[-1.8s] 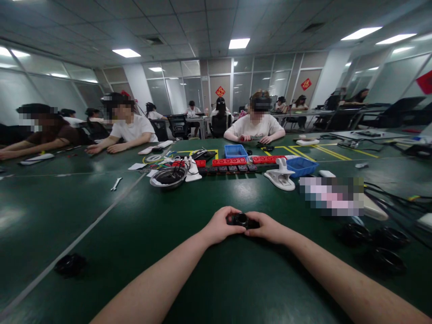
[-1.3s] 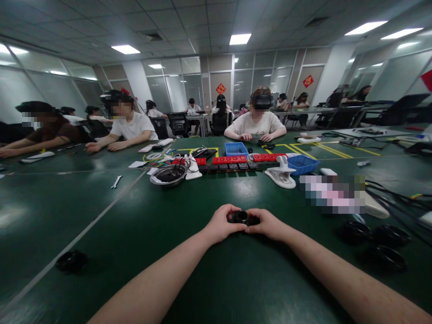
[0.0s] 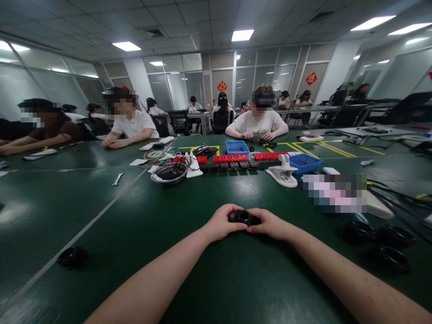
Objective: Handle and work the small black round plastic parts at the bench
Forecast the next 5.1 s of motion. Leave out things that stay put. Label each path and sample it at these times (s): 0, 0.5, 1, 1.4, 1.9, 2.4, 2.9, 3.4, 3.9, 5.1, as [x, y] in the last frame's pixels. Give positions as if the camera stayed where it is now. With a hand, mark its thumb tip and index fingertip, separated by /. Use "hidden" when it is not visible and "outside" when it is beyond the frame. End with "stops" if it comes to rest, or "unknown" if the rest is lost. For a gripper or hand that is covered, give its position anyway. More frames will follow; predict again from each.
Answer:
left hand: [246, 228]/[244, 212] [248, 225]/[241, 212] [246, 227]/[243, 211] [245, 227]/[243, 211] [248, 228]/[242, 212] [245, 224]/[239, 211] [240, 227]/[238, 211] [241, 227]/[239, 209] [242, 224]/[233, 212] [242, 230]/[240, 213]
right hand: [248, 231]/[240, 221] [243, 229]/[249, 220] [248, 231]/[239, 220] [248, 231]/[241, 221] [246, 231]/[248, 220] [240, 230]/[238, 210] [242, 231]/[237, 221] [241, 230]/[233, 218] [235, 225]/[241, 217] [245, 232]/[238, 223]

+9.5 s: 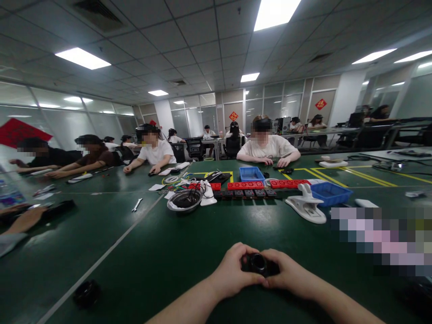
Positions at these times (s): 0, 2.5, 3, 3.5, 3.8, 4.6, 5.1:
left hand: [264, 284]/[258, 257] [262, 271]/[257, 255] [263, 269]/[257, 254] [261, 269]/[255, 255] [261, 275]/[257, 255] [261, 271]/[254, 252] [260, 277]/[259, 253]

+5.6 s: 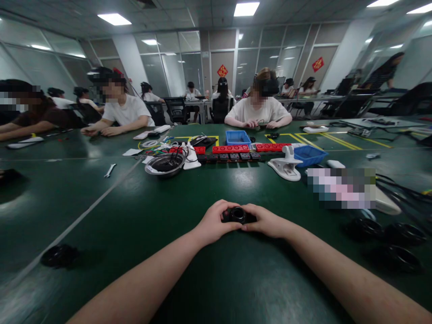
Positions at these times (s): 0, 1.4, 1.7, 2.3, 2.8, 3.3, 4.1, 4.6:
right hand: [242, 230]/[233, 217] [240, 228]/[231, 215] [239, 228]/[233, 215] [236, 227]/[232, 207] [242, 228]/[233, 217] stops

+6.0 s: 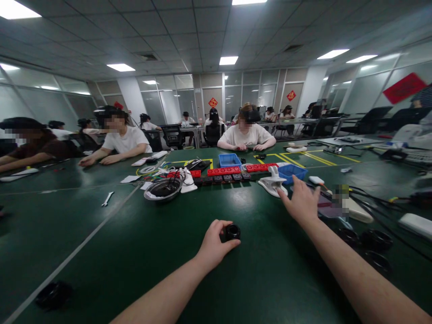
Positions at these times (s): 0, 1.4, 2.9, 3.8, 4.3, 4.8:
right hand: [278, 191]/[290, 179] [232, 246]/[233, 228] [233, 247]/[235, 233] [238, 246]/[230, 235] [234, 243]/[239, 235] [238, 248]/[228, 231]

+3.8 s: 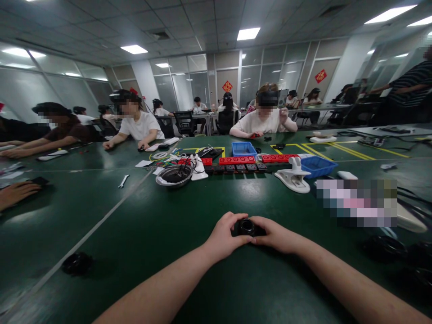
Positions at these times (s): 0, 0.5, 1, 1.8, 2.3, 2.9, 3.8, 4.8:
right hand: [252, 242]/[243, 229] [246, 238]/[252, 230] [252, 245]/[240, 224] [252, 247]/[248, 233] [246, 246]/[244, 227] [252, 244]/[244, 234] [245, 238]/[250, 229] [251, 245]/[245, 233]

